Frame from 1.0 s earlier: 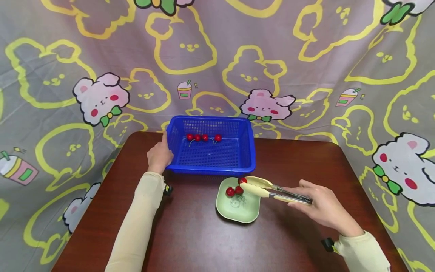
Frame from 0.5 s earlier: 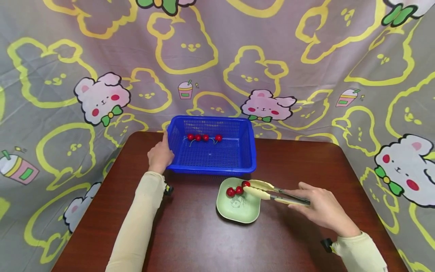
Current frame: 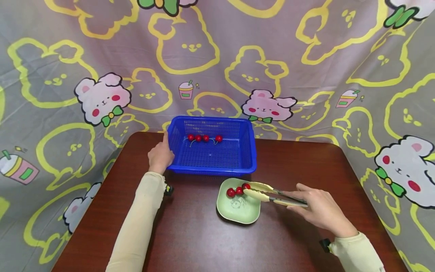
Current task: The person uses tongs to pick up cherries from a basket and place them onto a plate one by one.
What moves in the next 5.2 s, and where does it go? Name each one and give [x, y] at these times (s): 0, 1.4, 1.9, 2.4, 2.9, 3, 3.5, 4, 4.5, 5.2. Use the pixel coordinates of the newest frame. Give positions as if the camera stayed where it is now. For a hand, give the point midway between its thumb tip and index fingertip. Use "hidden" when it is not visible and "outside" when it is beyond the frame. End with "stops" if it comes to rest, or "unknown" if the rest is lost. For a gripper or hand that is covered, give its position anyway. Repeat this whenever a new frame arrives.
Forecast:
metal tongs with cream tips: [275, 196] [269, 193] [265, 182] [253, 155] [241, 148] [240, 147] [235, 145] stops
red cherry: [246, 187] [250, 198] stops
right hand: [284, 202] [280, 198] [275, 188] [262, 161] [247, 151] [245, 150] [238, 147] stops

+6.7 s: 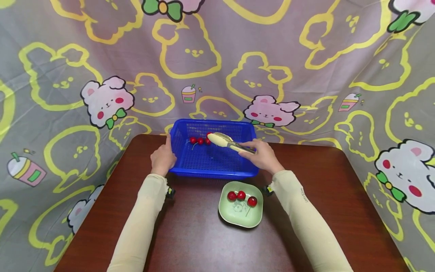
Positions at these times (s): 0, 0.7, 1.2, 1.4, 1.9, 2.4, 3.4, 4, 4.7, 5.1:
metal tongs with cream tips: [233, 145] [237, 146] [242, 150] [246, 151] [251, 157] [259, 167] [266, 182] [266, 188] [265, 196] [264, 198]
red cherry: [210, 137] [213, 136] [217, 139] [220, 139] [224, 146] [227, 158] [231, 177] [232, 185] [232, 195] [232, 197]
right hand: [239, 149] [245, 151] [251, 156] [254, 157] [261, 164] [269, 174] [277, 187] [278, 192] [276, 198] [275, 201]

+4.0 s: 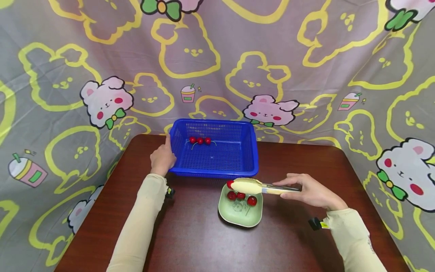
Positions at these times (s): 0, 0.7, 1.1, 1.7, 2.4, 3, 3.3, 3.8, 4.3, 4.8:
metal tongs with cream tips: [266, 188] [264, 196] [264, 198] [263, 199] [263, 198] [266, 194] [264, 187] [254, 166] [239, 155] [229, 148]
red cherry: [231, 184] [231, 195] [231, 197] [231, 199] [228, 207] stops
right hand: [277, 191] [275, 198] [274, 200] [273, 201] [274, 201] [279, 197] [277, 191] [266, 174] [248, 160] [234, 151]

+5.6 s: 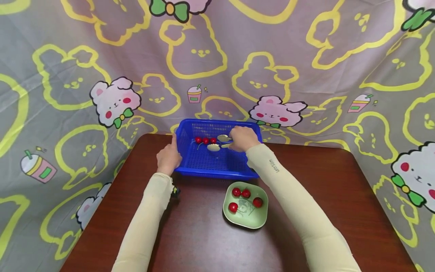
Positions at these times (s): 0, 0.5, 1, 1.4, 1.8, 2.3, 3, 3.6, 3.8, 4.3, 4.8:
metal tongs with cream tips: [226, 143] [225, 144] [226, 141] [229, 142] [234, 144] [235, 143] [241, 146] [246, 148] [249, 150] [259, 157] [267, 170]
red cherry: [213, 141] [213, 141] [214, 140] [216, 141] [218, 143] [214, 140] [217, 140] [221, 141] [223, 142] [232, 148] [237, 162]
right hand: [230, 145] [229, 145] [231, 144] [234, 145] [238, 146] [242, 146] [250, 150] [256, 154] [258, 156] [269, 164] [277, 176]

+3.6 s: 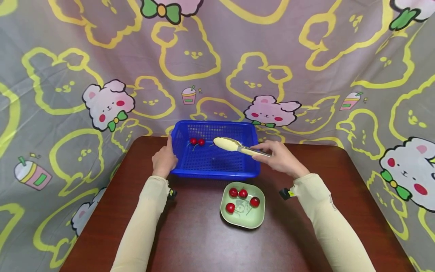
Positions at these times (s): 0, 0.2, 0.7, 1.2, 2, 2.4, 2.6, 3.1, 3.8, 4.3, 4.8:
metal tongs with cream tips: [242, 148] [245, 149] [255, 156] [263, 169] [267, 184] [269, 189] [269, 191] [270, 195] stops
red cherry: [217, 141] [219, 142] [228, 148] [233, 162] [234, 180] [237, 185] [238, 189] [241, 195] [240, 199] [247, 214] [247, 214]
right hand: [251, 153] [254, 155] [265, 162] [273, 175] [280, 187] [282, 192] [282, 194] [282, 199] [279, 200] [278, 201] [280, 198]

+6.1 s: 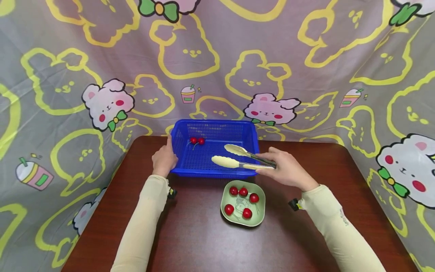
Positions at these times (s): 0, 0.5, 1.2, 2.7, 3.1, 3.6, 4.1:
metal tongs with cream tips: [245, 159] [222, 146] [213, 143] [213, 138] [215, 139] [224, 141] [237, 148]
red cherry: [201, 141] [201, 141] [201, 141] [198, 136] [198, 134] [205, 134] [215, 139]
right hand: [255, 165] [225, 149] [215, 144] [217, 141] [220, 140] [231, 144] [245, 153]

